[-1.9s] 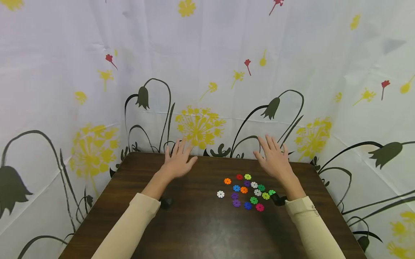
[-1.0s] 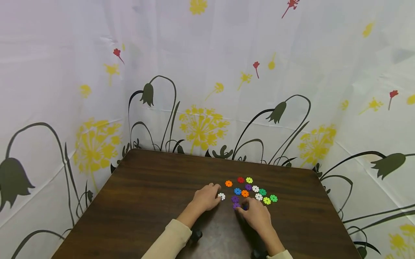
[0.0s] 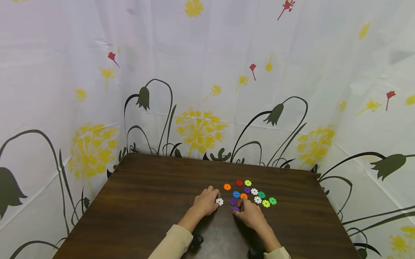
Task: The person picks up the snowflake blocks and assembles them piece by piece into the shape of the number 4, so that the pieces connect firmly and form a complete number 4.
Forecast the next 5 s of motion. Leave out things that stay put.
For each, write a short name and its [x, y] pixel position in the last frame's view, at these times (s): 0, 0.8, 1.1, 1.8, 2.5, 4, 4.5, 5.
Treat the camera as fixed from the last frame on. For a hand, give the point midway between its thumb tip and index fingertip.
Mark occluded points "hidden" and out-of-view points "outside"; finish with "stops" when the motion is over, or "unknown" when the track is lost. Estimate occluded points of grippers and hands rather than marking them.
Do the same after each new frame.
white snowflake block: [220, 201] [217, 194] [217, 190] [215, 189] [218, 189] [201, 179] [199, 182] [200, 183]
light purple snowflake block: [235, 209] [234, 194] [228, 191] [222, 191] [224, 191] [207, 180] [205, 183] [206, 184]
left hand: [211, 200] [208, 193] [208, 189] [206, 188] [210, 187] [193, 179] stops
right hand: [228, 208] [228, 194] [222, 190] [217, 190] [217, 190] [225, 202] stops

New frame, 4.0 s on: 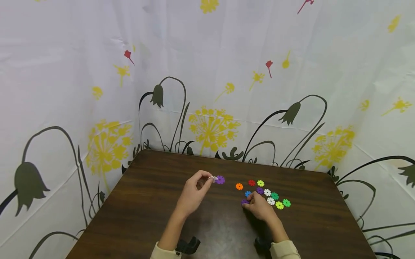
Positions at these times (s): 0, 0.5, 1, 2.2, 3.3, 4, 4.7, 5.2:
light purple snowflake block: [220, 180] [219, 183] [219, 183] [223, 181] [228, 182] [222, 181] [208, 176] [215, 176]
dark purple snowflake block: [245, 203] [244, 200] [245, 201] [244, 182] [237, 182] [230, 180] [218, 173] [219, 172]
left hand: [206, 178] [204, 179] [205, 180] [209, 176] [215, 179] [219, 181] [208, 173] [215, 174]
right hand: [237, 201] [235, 199] [237, 200] [236, 182] [230, 183] [231, 184] [242, 191] [242, 194]

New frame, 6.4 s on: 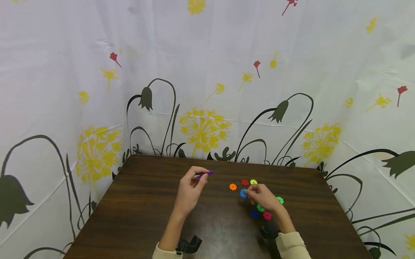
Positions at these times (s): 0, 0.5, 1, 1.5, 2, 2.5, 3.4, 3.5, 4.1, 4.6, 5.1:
light purple snowflake block: [201, 176] [207, 178] [210, 176] [210, 175] [211, 176] [215, 177] [210, 184] [210, 184] stops
dark purple snowflake block: [209, 173] [217, 176] [221, 173] [222, 172] [222, 175] [223, 176] [217, 182] stops
light blue snowflake block: [244, 193] [243, 178] [233, 174] [231, 172] [231, 174] [232, 176] [226, 181] [226, 181] stops
orange snowflake block: [251, 196] [251, 196] [251, 196] [251, 196] [251, 196] [251, 196] [251, 196] [251, 196] [253, 197] [249, 188] [245, 181]
left hand: [201, 173] [208, 176] [210, 173] [212, 173] [213, 174] [216, 175] [211, 182] stops
right hand: [237, 193] [237, 178] [228, 173] [225, 172] [224, 173] [225, 175] [245, 195] [244, 195] [246, 196] [243, 187] [238, 181]

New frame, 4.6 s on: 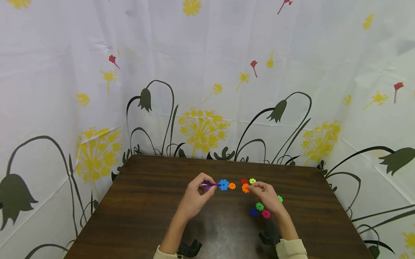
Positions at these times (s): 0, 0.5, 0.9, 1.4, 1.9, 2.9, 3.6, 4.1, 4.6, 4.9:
light purple snowflake block: [207, 187] [205, 186] [204, 185] [205, 185] [206, 185] [206, 181] stops
dark purple snowflake block: [215, 185] [213, 184] [213, 182] [214, 182] [214, 181] [215, 177] stops
light blue snowflake block: [223, 185] [221, 184] [221, 182] [222, 182] [222, 182] [222, 178] stops
orange snowflake block: [246, 188] [241, 182] [234, 180] [232, 179] [231, 179] stops
dark blue snowflake block: [254, 212] [254, 212] [254, 212] [254, 212] [254, 212] [254, 212] [254, 212] [248, 210] [244, 182] [239, 177]
left hand: [208, 185] [207, 184] [207, 182] [208, 182] [208, 181] [208, 177] stops
right hand: [241, 187] [236, 181] [227, 181] [225, 181] [222, 181] [222, 178] [243, 210] [241, 206] [240, 184] [236, 178]

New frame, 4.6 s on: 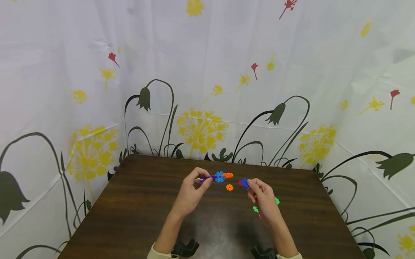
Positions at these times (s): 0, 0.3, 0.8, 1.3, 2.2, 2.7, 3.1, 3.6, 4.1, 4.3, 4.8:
dark purple snowflake block: [211, 177] [213, 178] [213, 178] [215, 182] [215, 174] [205, 167] [203, 167] [214, 173] [216, 175] [215, 176] [217, 178]
light blue snowflake block: [219, 176] [220, 178] [220, 179] [222, 183] [223, 174] [207, 162] [205, 162] [220, 169] [223, 173] [222, 175] [224, 178]
orange snowflake block: [228, 176] [229, 177] [230, 177] [231, 182] [231, 172] [211, 156] [209, 155] [227, 165] [231, 171] [230, 172] [232, 175]
dark blue snowflake block: [244, 183] [240, 177] [239, 179] [239, 182] [238, 170] [214, 149] [212, 148] [234, 161] [240, 168] [240, 170] [243, 175]
green snowflake block: [255, 209] [255, 209] [255, 209] [255, 209] [255, 209] [255, 209] [256, 207] [251, 199] [255, 170] [254, 169] [254, 172]
left hand: [204, 177] [205, 178] [205, 179] [206, 183] [206, 175] [194, 168] [193, 168] [204, 172] [208, 175] stops
right hand: [240, 185] [235, 179] [233, 179] [233, 183] [238, 188] [247, 205] [249, 206] [244, 197] [247, 172] [245, 169] [243, 171]

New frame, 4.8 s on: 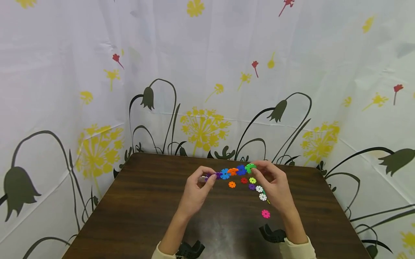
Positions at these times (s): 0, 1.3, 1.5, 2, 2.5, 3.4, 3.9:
white snowflake block: [204, 178] [220, 186] [220, 191] [219, 191] [217, 183] [218, 180] [217, 175]
light purple snowflake block: [209, 176] [225, 185] [224, 190] [224, 190] [217, 179] [212, 177] [213, 171]
dark purple snowflake block: [218, 175] [230, 181] [229, 185] [229, 185] [217, 175] [208, 171] [209, 165]
light blue snowflake block: [224, 174] [236, 178] [234, 182] [234, 181] [219, 171] [202, 167] [205, 160]
orange snowflake block: [233, 171] [242, 175] [239, 178] [240, 177] [220, 165] [195, 160] [200, 152]
dark blue snowflake block: [241, 170] [249, 171] [245, 173] [246, 174] [222, 161] [190, 156] [194, 147]
green snowflake block: [250, 168] [250, 164] [243, 166] [245, 168] [218, 153] [178, 148] [184, 139]
pink snowflake block: [266, 214] [266, 214] [266, 214] [266, 214] [266, 214] [265, 214] [245, 186]
left hand: [208, 174] [218, 184] [216, 193] [213, 197] [212, 188] [212, 187] [211, 181]
right hand: [243, 168] [246, 165] [239, 166] [247, 172] [255, 201] [258, 213] [242, 188]

